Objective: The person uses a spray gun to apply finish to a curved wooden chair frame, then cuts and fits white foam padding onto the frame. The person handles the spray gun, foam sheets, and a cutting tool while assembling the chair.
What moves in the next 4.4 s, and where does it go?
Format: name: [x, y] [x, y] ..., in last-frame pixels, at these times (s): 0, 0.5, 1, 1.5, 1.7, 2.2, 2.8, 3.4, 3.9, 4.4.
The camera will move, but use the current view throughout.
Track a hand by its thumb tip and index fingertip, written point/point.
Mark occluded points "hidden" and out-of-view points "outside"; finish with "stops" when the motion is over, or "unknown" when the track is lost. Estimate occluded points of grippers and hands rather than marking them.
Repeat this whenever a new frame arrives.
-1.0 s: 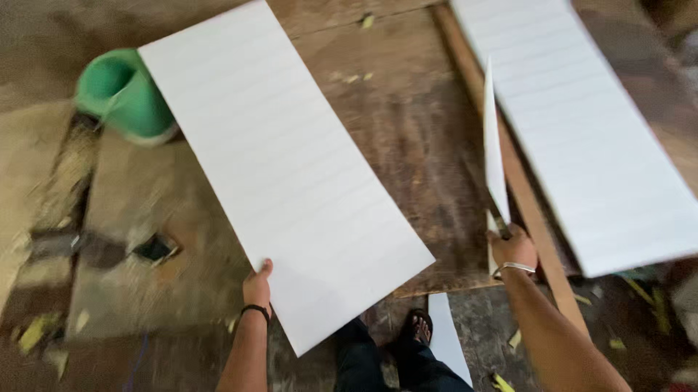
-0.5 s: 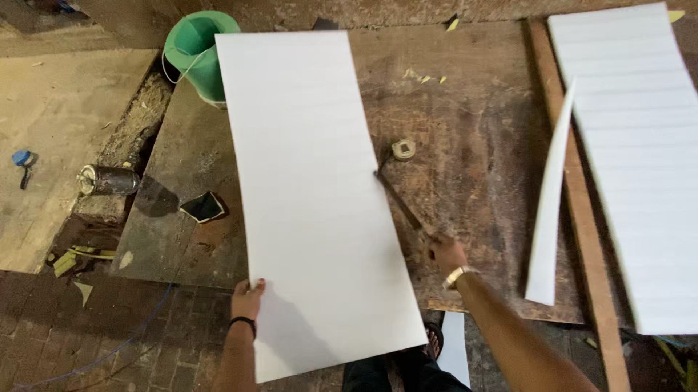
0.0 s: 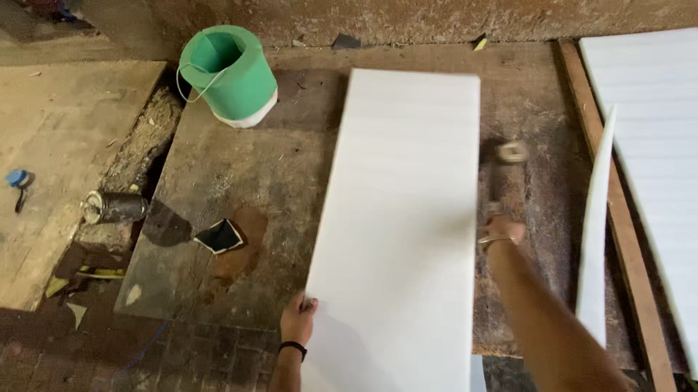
large white foam sheet: [401, 234] [362, 158] [371, 115] [375, 118] [380, 107] [378, 98] [355, 169] [359, 173] [364, 149] [364, 145]
long-bladed knife: [494, 191] [445, 136] [424, 44] [430, 80] [437, 103] [439, 140] [440, 184] [470, 152] [422, 76] [421, 119]
tapered white foam strip: hidden hidden hidden hidden [444, 112] [444, 112] [483, 186] [534, 155] stops
small beige tape measure: [510, 152] [540, 97] stops
left hand: [312, 298]/[307, 306] [368, 208]/[356, 176] [408, 178]/[398, 124] [411, 175]/[401, 121] [417, 168]/[405, 113] [416, 163]/[405, 104] [390, 238]/[384, 178] [398, 238]/[388, 178] [404, 206]/[393, 149] [403, 203]/[392, 148]
right hand: [494, 212]/[491, 207] [442, 175]/[443, 167] [429, 78]/[432, 66] [434, 119]/[435, 103] [442, 153]/[444, 134] [486, 317]/[484, 295] [459, 230]/[456, 208] [464, 193]/[471, 175] [425, 108]/[429, 96] [424, 159]/[427, 139]

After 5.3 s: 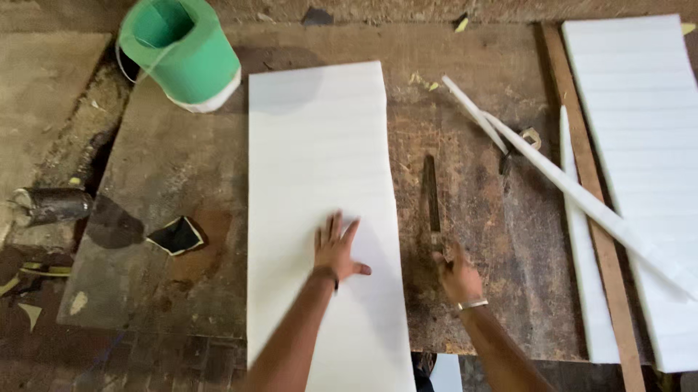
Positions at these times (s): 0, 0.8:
large white foam sheet: [323, 223] [221, 346]
long-bladed knife: [433, 204] [388, 280]
left hand: [369, 273]/[353, 220] outside
right hand: [439, 255]/[450, 242] [350, 323]/[354, 300]

